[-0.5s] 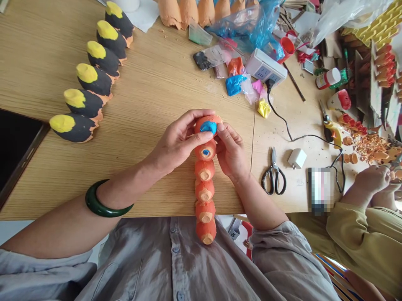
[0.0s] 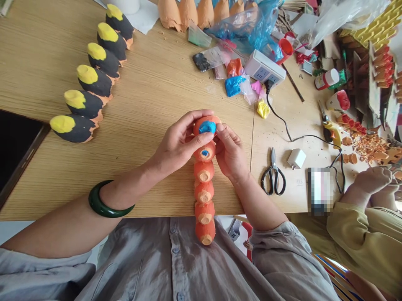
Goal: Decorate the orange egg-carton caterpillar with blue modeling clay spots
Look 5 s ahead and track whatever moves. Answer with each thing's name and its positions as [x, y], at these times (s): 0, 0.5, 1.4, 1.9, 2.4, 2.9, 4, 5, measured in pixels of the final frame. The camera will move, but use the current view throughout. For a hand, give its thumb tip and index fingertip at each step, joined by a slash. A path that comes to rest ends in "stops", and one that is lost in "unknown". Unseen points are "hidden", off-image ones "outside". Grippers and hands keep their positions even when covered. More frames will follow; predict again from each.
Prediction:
left hand: [217, 132]/[213, 114] [216, 129]/[215, 115] [215, 129]/[218, 112] [212, 126]/[216, 113] [209, 131]/[214, 114] [210, 130]/[214, 116] [212, 126]/[216, 116] [213, 128]/[217, 114]
right hand: [213, 118]/[214, 134] [214, 120]/[217, 136] [221, 114]/[216, 127] [220, 114]/[214, 128] [222, 113]/[212, 129] [217, 116]/[212, 134] stops

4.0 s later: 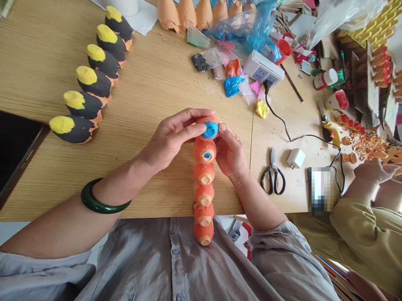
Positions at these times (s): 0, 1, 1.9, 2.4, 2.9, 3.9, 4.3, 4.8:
left hand: [210, 126]/[214, 116] [212, 128]/[215, 114] [215, 129]/[211, 119] [211, 115]/[211, 118] [216, 130]/[210, 113] [214, 126]/[214, 120] [211, 123]/[211, 126] [206, 116]/[206, 123]
right hand: [218, 114]/[212, 133] [217, 116]/[214, 134] [214, 121]/[214, 138] [213, 118]/[210, 135] [213, 120]/[213, 142] [212, 118]/[214, 142] [213, 116]/[214, 141] [210, 118]/[214, 142]

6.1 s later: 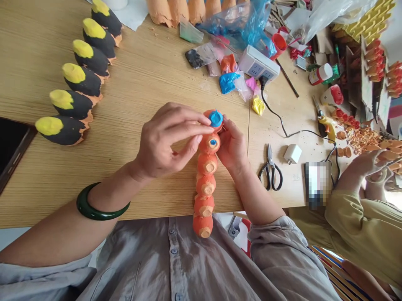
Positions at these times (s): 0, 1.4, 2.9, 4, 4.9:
orange egg-carton caterpillar strip: [207, 173] [200, 179] [209, 180] stops
left hand: [202, 135]/[219, 131] [201, 109]/[207, 114] [205, 126]/[205, 115] [201, 119]/[202, 116] [211, 131]/[205, 119]
right hand: [219, 109]/[213, 117] [208, 117]/[210, 135] [211, 116]/[207, 132] [206, 114]/[207, 133] [207, 115]/[205, 132]

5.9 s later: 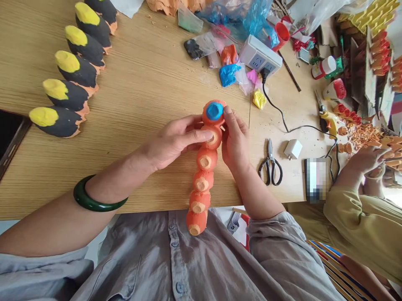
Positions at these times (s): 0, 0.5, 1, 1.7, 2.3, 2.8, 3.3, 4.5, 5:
orange egg-carton caterpillar strip: [205, 168] [203, 166] [202, 154] [202, 162] [204, 157] [203, 158] [202, 160] [195, 159] [196, 161]
left hand: [220, 132]/[219, 123] [218, 133]/[215, 111] [210, 118]/[209, 104] [209, 132]/[206, 112] [207, 131]/[210, 105] [206, 131]/[206, 107] [206, 119]/[207, 111] [198, 131]/[190, 99] [199, 130]/[192, 97]
right hand: [222, 102]/[219, 117] [220, 102]/[209, 111] [206, 110]/[208, 104] [199, 113]/[206, 106] [205, 116]/[204, 102] [201, 117]/[202, 105] [200, 115]/[203, 108] [204, 112]/[200, 109] [243, 76]/[246, 71]

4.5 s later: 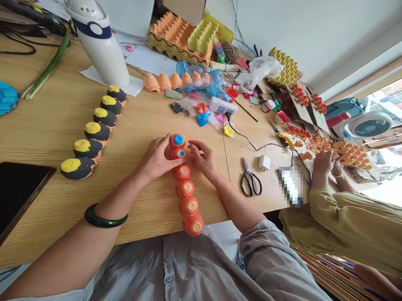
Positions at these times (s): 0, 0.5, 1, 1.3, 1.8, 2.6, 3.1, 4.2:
small plastic bag of blue clay: [205, 119] [205, 119] [203, 118] [190, 124] [170, 128] [170, 127] [171, 133] [166, 138]
left hand: [185, 159]/[177, 137] [185, 158]/[178, 136] [175, 142]/[176, 132] [180, 143]/[181, 132] [174, 136]/[170, 138] [174, 142]/[172, 142] [171, 148]/[170, 153] [156, 123]/[152, 146]
right hand: [188, 145]/[185, 144] [213, 118]/[215, 114] [213, 112]/[209, 108] [197, 122]/[193, 118] [176, 143]/[172, 135] [179, 144]/[172, 144] [181, 143]/[174, 138] [175, 141]/[181, 143]

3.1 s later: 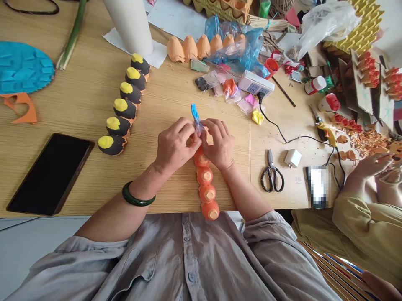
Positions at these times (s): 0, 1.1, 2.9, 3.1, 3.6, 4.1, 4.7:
small plastic bag of blue clay: [197, 119] [192, 125] [189, 130] [189, 128] [198, 124] [200, 124] [196, 133]
left hand: [194, 134]/[193, 139] [183, 107]/[176, 131] [177, 105]/[170, 129] [175, 108]/[170, 128] [207, 131]/[198, 125] [195, 127]/[199, 126] [189, 128]/[194, 127]
right hand: [204, 129]/[198, 123] [201, 129]/[205, 130] [194, 131]/[193, 140] [196, 130]/[197, 137] [200, 135]/[196, 135] [200, 124]/[203, 126] [195, 127]/[201, 129]

